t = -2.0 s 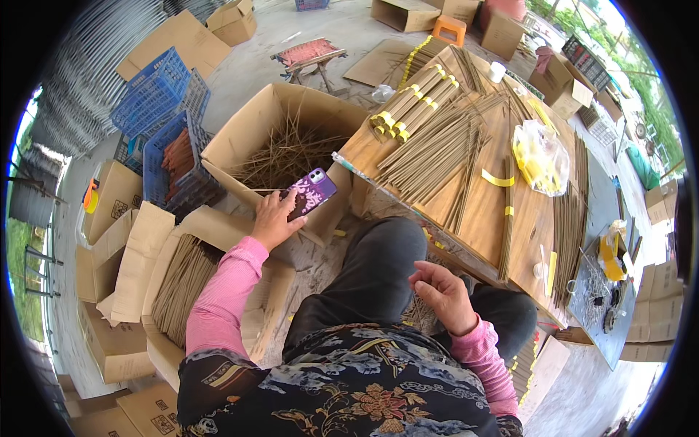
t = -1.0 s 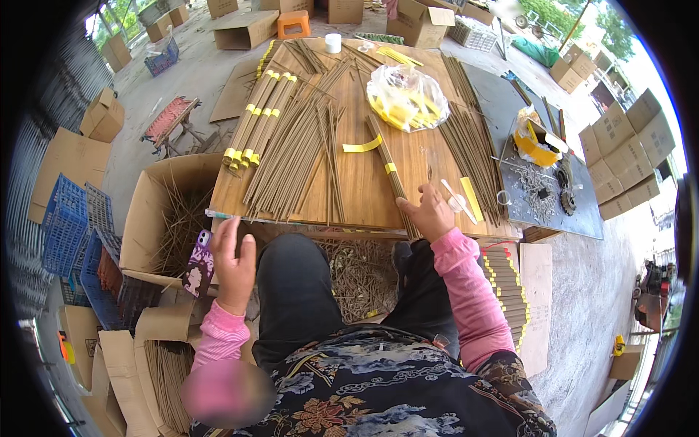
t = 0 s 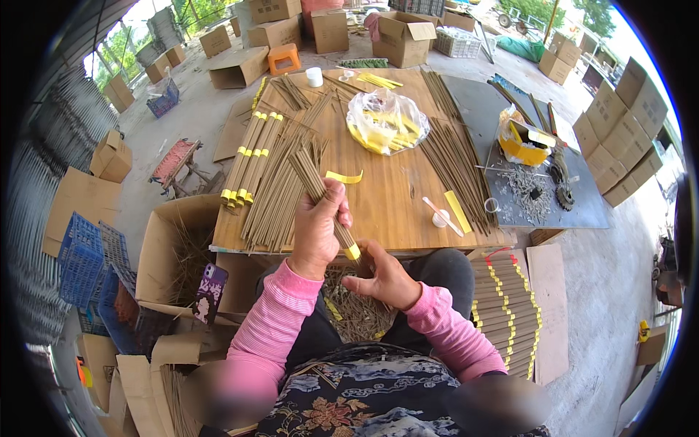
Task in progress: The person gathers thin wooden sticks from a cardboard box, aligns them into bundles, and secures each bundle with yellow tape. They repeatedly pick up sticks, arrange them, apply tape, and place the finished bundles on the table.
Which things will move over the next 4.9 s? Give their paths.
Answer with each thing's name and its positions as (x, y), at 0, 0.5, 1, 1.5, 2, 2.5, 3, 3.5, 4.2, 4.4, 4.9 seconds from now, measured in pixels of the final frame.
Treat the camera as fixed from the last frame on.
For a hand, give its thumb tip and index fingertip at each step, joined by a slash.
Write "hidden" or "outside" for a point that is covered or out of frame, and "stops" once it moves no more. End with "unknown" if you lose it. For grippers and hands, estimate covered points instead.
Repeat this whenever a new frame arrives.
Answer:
bundle of sticks with yellow band: (336, 227) (337, 267) (344, 299) (351, 311) (350, 332) (304, 386) (286, 365) (252, 327) (251, 340) (259, 355) (265, 359)
curled yellow paper strip: (344, 178) (344, 178) (344, 178) (344, 178) (344, 178) (344, 178) (344, 178) (338, 178) (298, 280) (289, 302) (290, 312)
left hand: (338, 187)/(337, 188) (325, 200)/(325, 226) (332, 238)/(331, 259) (380, 272)/(362, 281) (387, 324)/(380, 308) (351, 331)/(363, 337) (318, 308)/(330, 323) (272, 273)/(286, 286) (275, 285)/(290, 294) (284, 303)/(300, 300) (289, 317)/(304, 300)
right hand: (347, 279)/(356, 249) (329, 288)/(337, 285) (334, 319)/(347, 317) (345, 337)/(329, 301) (360, 315)/(375, 294) (349, 313)/(355, 315) (332, 314)/(324, 287) (336, 188)/(341, 179) (299, 275)/(304, 282) (293, 302)/(301, 308) (298, 312)/(305, 317)

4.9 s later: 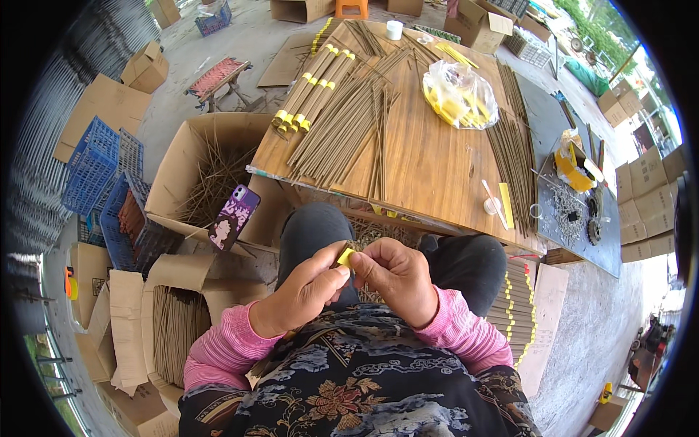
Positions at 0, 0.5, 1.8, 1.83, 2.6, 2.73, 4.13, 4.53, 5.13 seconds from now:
bundle of sticks with yellow band: (306, 306) (312, 304) (347, 315) (347, 315) (351, 319) (351, 320) (389, 313) (400, 316) (432, 283)
curled yellow paper strip: (345, 258) (352, 259) (375, 277) (376, 276) (391, 314) (391, 317) (427, 309) (439, 308) (477, 260)
left hand: (346, 263)/(360, 248) (340, 258)/(363, 261) (384, 296)/(374, 241) (385, 297)/(375, 241) (376, 287)/(388, 254) (379, 285)/(393, 255) (388, 295)/(402, 291) (408, 299)/(415, 279) (447, 253)/(439, 256)
right hand: (356, 259)/(359, 267) (357, 267)/(366, 274) (389, 303)/(382, 291) (391, 304)/(383, 292) (404, 312)/(386, 301) (403, 314)/(387, 304) (409, 315)/(422, 289) (416, 318)/(430, 281) (486, 242)/(495, 213)

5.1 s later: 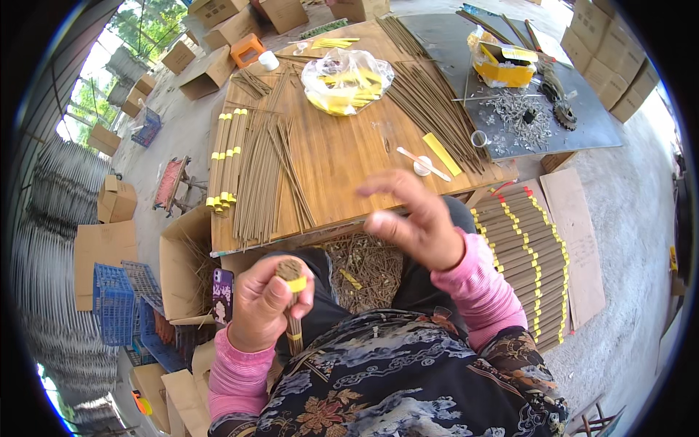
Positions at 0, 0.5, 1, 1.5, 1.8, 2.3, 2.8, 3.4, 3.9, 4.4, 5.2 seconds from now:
bundle of sticks with yellow band: (293, 311) (308, 258) (309, 250) (304, 245) (296, 245) (284, 260) (274, 271) (261, 283) (261, 283) (261, 288) (260, 275)
curled yellow paper strip: (296, 284) (293, 209) (295, 207) (287, 205) (273, 200) (263, 213) (246, 227) (216, 244) (213, 245) (213, 249) (222, 233)
flat wooden glue spatula: (423, 164) (419, 157) (447, 169) (438, 162) (443, 168) (311, 177) (261, 218) (266, 245) (264, 256) (266, 252) (361, 157)
left hand: (277, 287)/(309, 278) (269, 208)/(301, 201) (277, 206)/(302, 193) (267, 206)/(292, 193) (251, 203)/(276, 193) (242, 221)/(259, 198) (223, 232)/(242, 205) (192, 246)/(215, 220) (189, 249)/(216, 222) (191, 252)/(215, 226) (199, 242)/(227, 213)
right hand: (371, 233)/(368, 196) (434, 171)/(438, 173) (450, 172)/(451, 177) (454, 168)/(454, 171) (462, 174)/(459, 174) (350, 203)/(334, 196) (303, 238)/(288, 232) (308, 255)/(296, 248) (307, 256)/(294, 257) (308, 258)/(297, 254) (394, 191)/(384, 175)

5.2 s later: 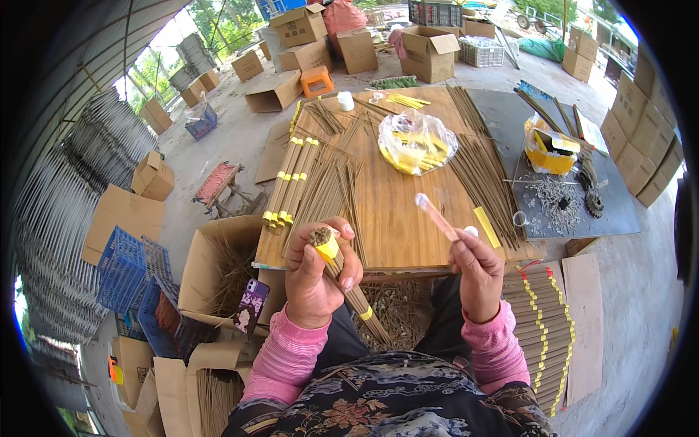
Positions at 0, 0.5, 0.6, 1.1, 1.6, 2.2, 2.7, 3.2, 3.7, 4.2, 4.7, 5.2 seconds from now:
smartphone in purple case: (250, 306) (250, 306) (250, 306) (250, 306) (250, 306) (250, 306) (250, 306) (250, 306) (250, 306) (256, 296) (256, 298) (245, 347)
bundle of sticks with yellow band: (353, 293) (386, 277) (388, 277) (390, 299) (377, 318) (365, 317) (361, 319) (333, 293) (360, 274) (419, 271) (412, 275) (418, 289)
curled yellow paper strip: (328, 249) (374, 241) (379, 241) (401, 268) (381, 289) (368, 275) (364, 280) (316, 240) (259, 230) (352, 286) (352, 301) (351, 314)
flat wooden glue spatula: (438, 219) (470, 231) stops
left hand: (304, 250)/(335, 234) (362, 243)/(371, 229) (368, 243)/(376, 229) (389, 267)/(392, 241) (362, 292)/(390, 266) (349, 271)/(377, 248) (343, 274)/(380, 255) (289, 238)/(327, 227) (255, 230)/(276, 223) (268, 295)/(251, 286) (267, 310)/(245, 285) (219, 344)/(248, 330)
right hand: (458, 251)/(452, 237) (480, 244)/(480, 233) (477, 244)/(479, 233) (394, 296)/(398, 226) (383, 306)/(371, 267) (385, 284)/(367, 255) (382, 278)/(363, 249) (398, 248)/(383, 250) (383, 294)/(389, 234) (438, 249)/(423, 225) (416, 252)/(404, 235) (421, 266)/(409, 244)

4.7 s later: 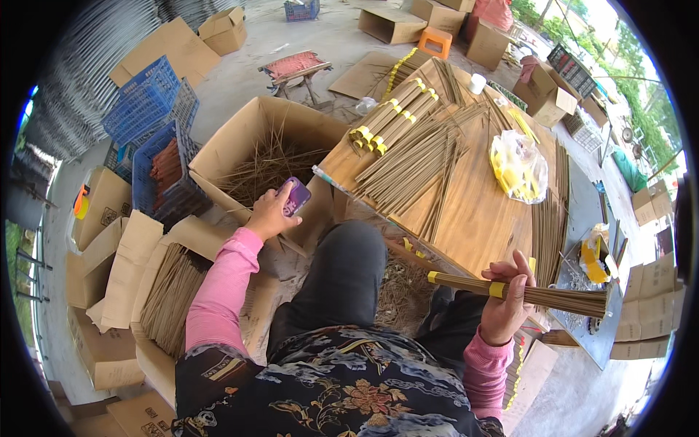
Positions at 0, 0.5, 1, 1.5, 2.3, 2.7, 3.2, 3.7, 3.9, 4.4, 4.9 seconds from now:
smartphone in purple case: (289, 200) (259, 255) hidden hidden hidden hidden hidden hidden hidden hidden hidden
bundle of sticks with yellow band: (505, 291) (507, 307) (525, 322) (540, 329) (527, 313) (464, 302) (489, 309) (493, 286) (479, 273) (465, 258) (467, 265)
curled yellow paper strip: (433, 277) (432, 292) (457, 316) (482, 326) (469, 332) hidden hidden hidden hidden hidden hidden
left hand: (298, 220)/(290, 181) (242, 239)/(279, 237) (253, 382)/(259, 367) (284, 340)/(289, 327) (275, 339)/(276, 323) (467, 346)/(465, 236) (557, 275)/(556, 240) (560, 274)/(536, 197) (532, 272)/(517, 214) (514, 224)/(504, 197) (516, 251)/(501, 201)
right hand: (526, 277)/(516, 253) (529, 293)/(522, 265) (531, 308)/(530, 282) (539, 316)/(538, 293) (514, 303)/(506, 285) (442, 322)/(432, 315) (453, 300)/(445, 294) (463, 280)/(463, 269) (446, 274)/(456, 254) (440, 259)/(453, 248) (441, 263)/(444, 249)

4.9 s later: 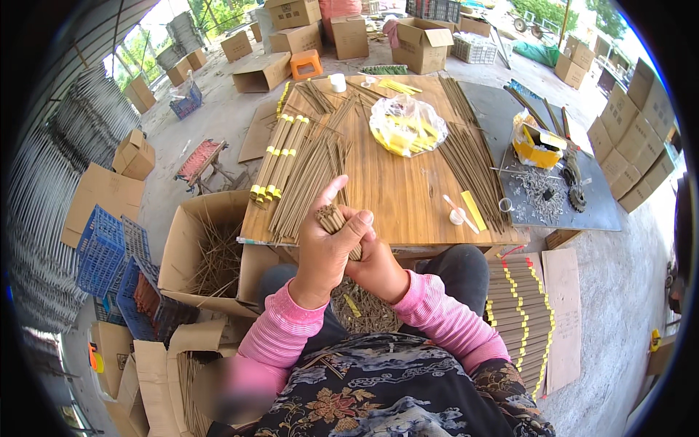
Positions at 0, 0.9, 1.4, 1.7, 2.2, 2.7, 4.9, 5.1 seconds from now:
bundle of sticks with yellow band: (352, 247) (352, 246) (356, 246) (367, 240) (403, 273) (392, 290) (372, 246) (367, 254)
yellow paper strip: hidden hidden hidden hidden hidden hidden (485, 202) (467, 229)
left hand: (367, 211)/(345, 178) (361, 210)/(364, 183) (387, 230)/(374, 191) (397, 224)/(368, 165) (421, 256)/(417, 229) (424, 260)/(429, 277) (399, 222)/(401, 237) (394, 229)/(398, 244)
right hand: (338, 257)/(335, 245) (337, 257)/(335, 243) (342, 261)/(342, 238) (378, 268)/(374, 214) (414, 235)/(423, 237) (427, 244)/(430, 248) (485, 190)/(486, 188) (461, 214)/(454, 210)

